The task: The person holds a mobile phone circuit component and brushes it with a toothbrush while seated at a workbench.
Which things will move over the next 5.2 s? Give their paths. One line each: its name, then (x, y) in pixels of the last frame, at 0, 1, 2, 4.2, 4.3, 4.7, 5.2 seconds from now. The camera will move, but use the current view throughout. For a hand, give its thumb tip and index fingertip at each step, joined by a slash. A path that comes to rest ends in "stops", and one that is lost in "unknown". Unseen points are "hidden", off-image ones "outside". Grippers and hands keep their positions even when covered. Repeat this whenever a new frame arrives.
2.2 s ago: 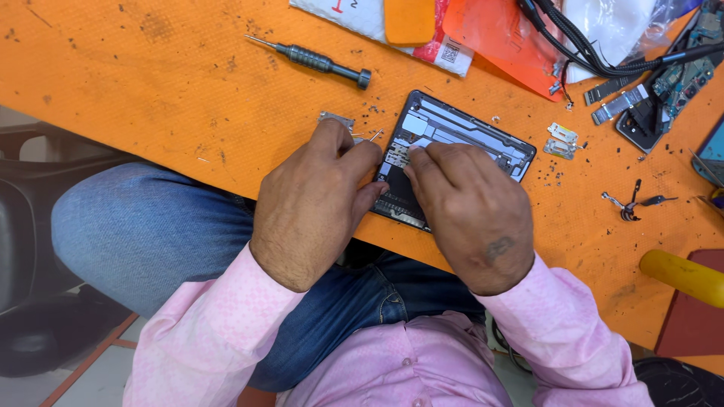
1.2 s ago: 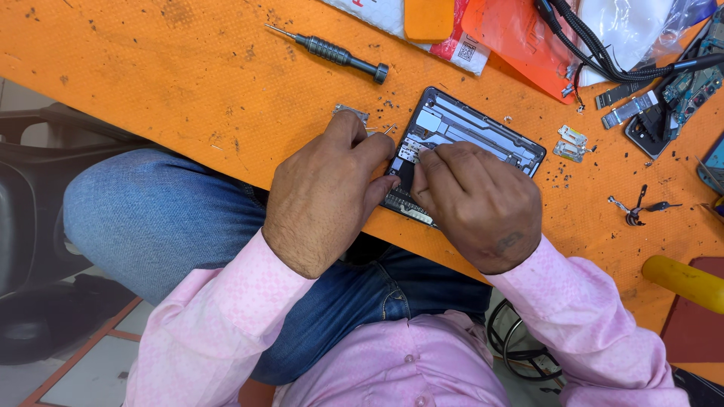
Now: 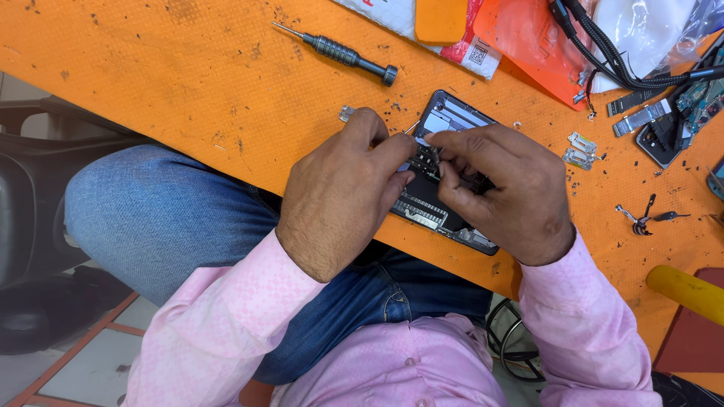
small metal phone component: (429, 144) (485, 204) (504, 182) (546, 170) (549, 170) (526, 176) (502, 188)
pink and white toothbrush: hidden hidden hidden hidden hidden (95, 3) outside
dark gray precision screwdriver: (409, 130) (292, 91) (280, 82) (252, 59) stops
left hand: (409, 182)/(410, 152) (314, 106)/(309, 55) (337, 111)/(327, 50) unknown
right hand: (444, 166)/(437, 135) (500, 208)/(515, 198) (521, 201)/(528, 186) (553, 176)/(555, 161) (555, 177)/(558, 162) (536, 182)/(537, 166) (512, 194)/(512, 181)

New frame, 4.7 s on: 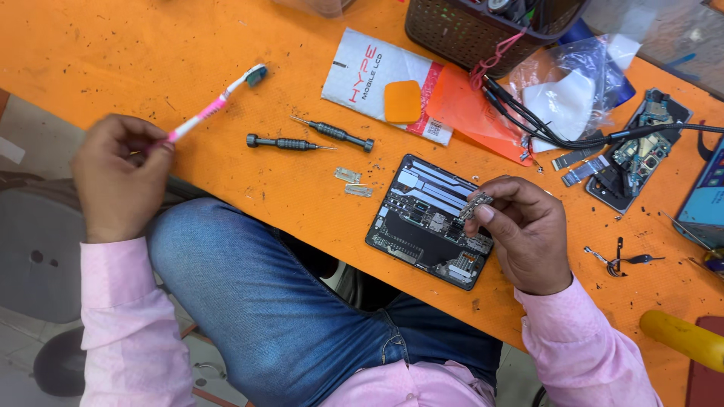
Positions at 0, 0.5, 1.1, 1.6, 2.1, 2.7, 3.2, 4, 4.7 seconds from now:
small metal phone component: (474, 206) (458, 217) (472, 195) (463, 205) (453, 219) (451, 232) (492, 195) (521, 183) (501, 189)
pink and white toothbrush: (204, 114) (226, 88) (442, 209) (408, 187) (418, 202) (418, 209) (457, 195) (449, 197) (439, 205)
left hand: (163, 136)/(153, 134) (231, 92)/(212, 82) (423, 231)/(431, 202) (439, 192)/(435, 181) (446, 214)/(441, 216) (445, 221)/(449, 232) (426, 219)/(454, 180) (417, 223)/(457, 184) (429, 225)/(474, 187)
right hand: (482, 210)/(481, 198) (465, 221)/(465, 211) (484, 203)/(482, 189) (475, 207)/(471, 199) (461, 230)/(456, 221) (464, 237)/(458, 228) (499, 202)/(493, 194) (529, 192)/(525, 186) (504, 204)/(504, 196)

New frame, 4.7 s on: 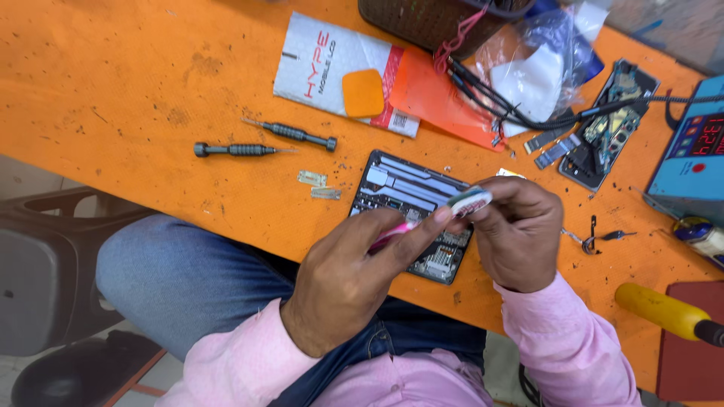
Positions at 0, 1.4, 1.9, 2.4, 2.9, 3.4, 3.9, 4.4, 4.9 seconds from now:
small metal phone component: (469, 194) (455, 212) (466, 205) (465, 202) (454, 213) (470, 203) (457, 212) (467, 211) (460, 218)
pink and white toothbrush: (403, 231) (442, 215) (437, 223) (398, 237) (391, 238) (393, 243) (393, 242) (388, 245) (397, 244)
left hand: (396, 250)/(438, 212) (392, 254)/(432, 216) (390, 254)/(430, 218) (393, 254)/(437, 221) (391, 257)/(432, 222) (392, 258)/(436, 225) stops
right hand: (474, 211)/(474, 202) (469, 216)/(468, 205) (471, 219)/(466, 204) (477, 216)/(476, 203) (469, 224)/(468, 209) (472, 218)/(475, 207) (468, 225)/(470, 213) (471, 225)/(471, 215) (467, 230)/(469, 222)

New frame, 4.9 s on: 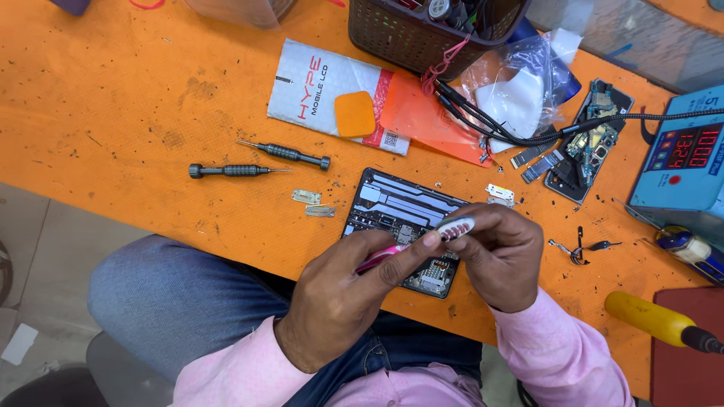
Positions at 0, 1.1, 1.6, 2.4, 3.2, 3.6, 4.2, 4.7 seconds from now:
small metal phone component: (449, 228) (446, 223) (443, 222) (440, 229) (444, 221) (448, 217) (428, 234) (405, 238)
pink and white toothbrush: (390, 252) (375, 243) (365, 225) (388, 229) (385, 245) (394, 244) (384, 222) (354, 237)
left hand: (385, 269)/(428, 237) (373, 262)/(416, 229) (368, 247)/(396, 208) (388, 245)/(392, 194) (383, 263)/(422, 226) (386, 265)/(423, 230) (381, 241)/(392, 204) (392, 245)/(397, 229)
right hand: (456, 240)/(458, 231) (441, 230)/(451, 216) (443, 228)/(448, 220) (443, 239)/(451, 217) (456, 231)/(461, 215) (462, 230)/(469, 218) (439, 237)/(442, 226) (401, 262)/(423, 230)

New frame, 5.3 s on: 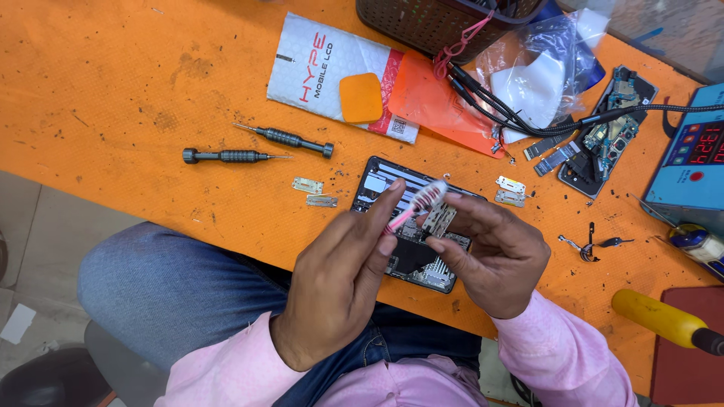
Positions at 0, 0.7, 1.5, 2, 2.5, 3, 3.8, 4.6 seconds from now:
small metal phone component: (439, 219) (449, 213) (463, 207) (470, 208) (468, 211) (456, 213) (473, 204) (453, 210)
pink and white toothbrush: (395, 224) (393, 237) (388, 244) (369, 238) (390, 251) (394, 242) (386, 246) (391, 241)
left hand: (392, 243)/(402, 192) (387, 259)/(429, 217) (388, 259)/(431, 217) (367, 255)/(408, 218) (393, 266)/(436, 232) (392, 262)/(436, 231) (387, 263)/(431, 228) (389, 259)/(434, 225)
right hand: (436, 247)/(453, 199) (445, 232)/(466, 189) (449, 228)/(476, 185) (461, 229)/(490, 183) (458, 232)/(480, 188) (453, 238)/(473, 193) (460, 227)/(485, 188) (448, 236)/(467, 193)

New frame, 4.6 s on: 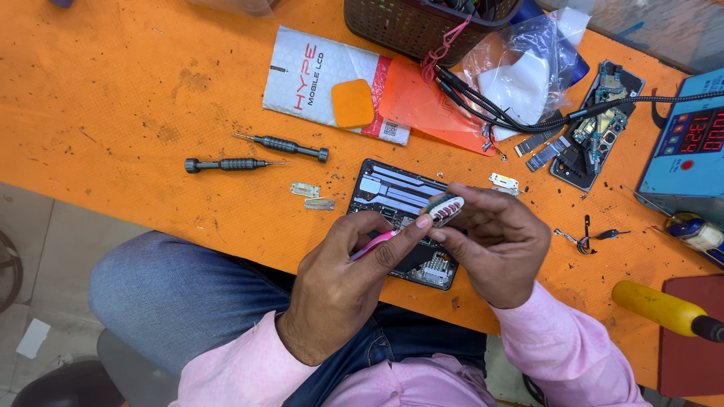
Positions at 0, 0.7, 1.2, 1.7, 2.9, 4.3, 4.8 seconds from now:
small metal phone component: (445, 207) (456, 204) (465, 195) (426, 251) (458, 203) (461, 205) (452, 210)
pink and white toothbrush: (384, 237) (386, 238) (372, 238) (436, 226) (404, 234) (406, 233) (388, 242)
left hand: (383, 255)/(423, 220) (386, 256)/(427, 222) (375, 256)/(407, 220) (404, 254)/(425, 222) (389, 259)/(420, 224) (391, 258)/(419, 223) (391, 258)/(427, 224)
right hand: (441, 232)/(458, 189) (450, 228)/(470, 185) (459, 218)/(479, 175) (440, 260)/(424, 225) (464, 219)/(463, 203) stops

